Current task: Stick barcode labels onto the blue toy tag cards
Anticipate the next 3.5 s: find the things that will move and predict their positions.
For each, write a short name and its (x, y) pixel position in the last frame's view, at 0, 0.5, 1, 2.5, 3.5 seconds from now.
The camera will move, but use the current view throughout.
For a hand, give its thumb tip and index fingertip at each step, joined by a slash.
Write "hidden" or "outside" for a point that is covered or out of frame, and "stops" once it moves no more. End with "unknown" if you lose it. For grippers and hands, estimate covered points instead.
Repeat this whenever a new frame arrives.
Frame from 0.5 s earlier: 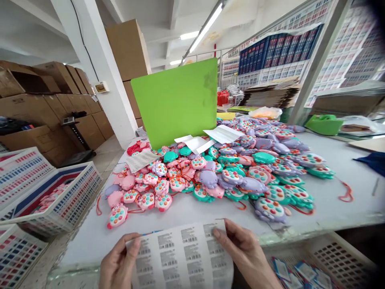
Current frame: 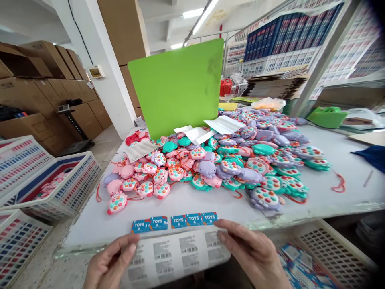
white barcode label sheet: (176, 255) (172, 271) (193, 269) (203, 268) (187, 261)
left hand: (135, 244)/(134, 240) (165, 257)/(170, 247) (194, 249)/(199, 255) (195, 266)/(201, 270) (170, 245)/(168, 252)
right hand: (218, 237)/(211, 227) (202, 246)/(199, 244) (205, 246)/(201, 248) (213, 256)/(215, 264) (210, 254)/(215, 267)

